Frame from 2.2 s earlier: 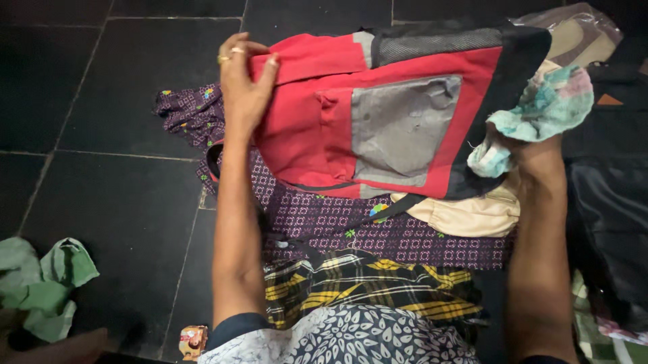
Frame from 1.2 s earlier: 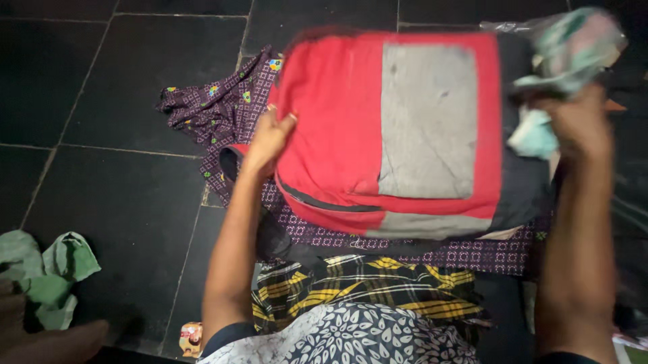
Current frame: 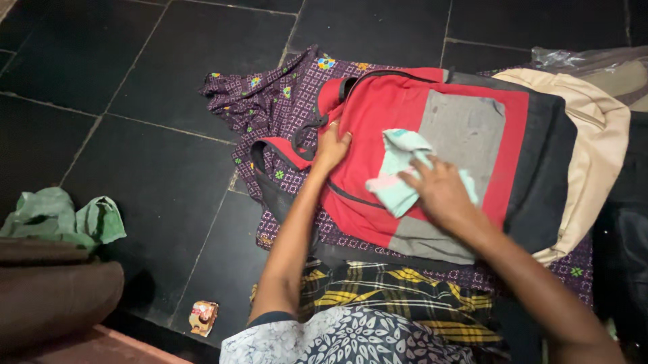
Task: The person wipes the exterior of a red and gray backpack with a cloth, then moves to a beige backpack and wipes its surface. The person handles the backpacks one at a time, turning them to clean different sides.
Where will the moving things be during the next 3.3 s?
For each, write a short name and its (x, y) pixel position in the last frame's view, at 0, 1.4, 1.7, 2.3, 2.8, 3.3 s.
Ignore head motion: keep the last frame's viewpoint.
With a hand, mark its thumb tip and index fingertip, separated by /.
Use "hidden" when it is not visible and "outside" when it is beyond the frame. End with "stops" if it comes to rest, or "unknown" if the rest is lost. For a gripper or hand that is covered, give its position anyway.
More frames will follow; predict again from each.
teal, white and pink cloth: (405, 170) (449, 87) (390, 139) (575, 234) (538, 223) (616, 226)
left hand: (348, 133)/(338, 119) (339, 131)/(337, 126) (337, 131)/(337, 129) (342, 210)/(327, 157) (350, 201)/(338, 166) (342, 165)/(332, 152)
right hand: (427, 183)/(407, 168) (451, 125)/(438, 105) (396, 172)/(384, 163) (572, 225)/(588, 219) (532, 215)/(565, 200) (630, 202)/(628, 195)

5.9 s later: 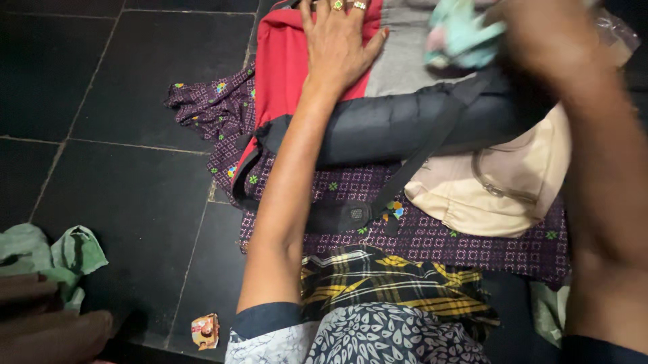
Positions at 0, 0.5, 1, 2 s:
teal, white and pink cloth: (462, 35) (604, 83) (459, 133) (579, 65)
right hand: (495, 31)/(480, 18) (588, 101)/(626, 76) (407, 158)/(412, 133) (542, 81)/(563, 50)

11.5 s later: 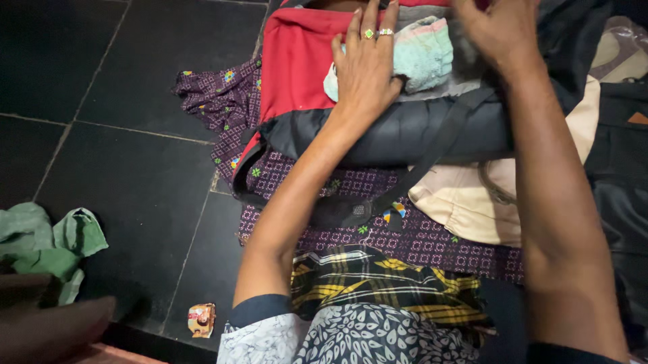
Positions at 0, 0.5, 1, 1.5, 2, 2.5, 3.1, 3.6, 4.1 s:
red and gray backpack: (425, 91) (423, 84) (419, 77) (423, 74) (424, 74) (420, 80) (421, 83) (424, 78) (425, 76)
teal, white and pink cloth: (413, 57) (365, 70) (446, 20) (383, 82) (347, 104) (435, 36) (423, 58) (406, 72) (404, 87)
left hand: (396, 76)/(393, 0) (334, 11)/(326, 4) (354, 15)/outside (352, 19)/outside (353, 23)/outside (354, 23)/(341, 4) (354, 22)/outside stops

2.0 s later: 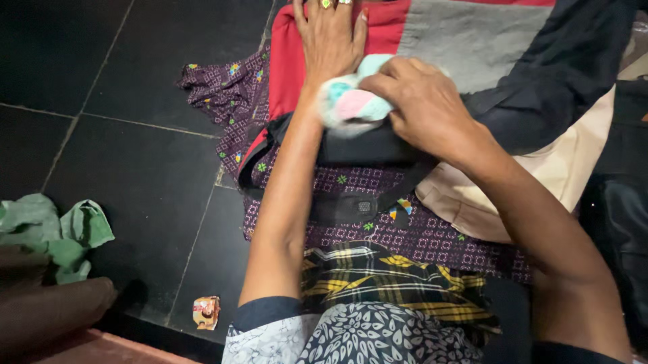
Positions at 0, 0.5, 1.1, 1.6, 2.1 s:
teal, white and pink cloth: (356, 99) (449, 29) (435, 52) (418, 66) (416, 82)
right hand: (397, 109)/(368, 90) (499, 29)/(489, 8) (460, 55)/(456, 51) (433, 110)/(406, 94) (400, 160)/(389, 125)

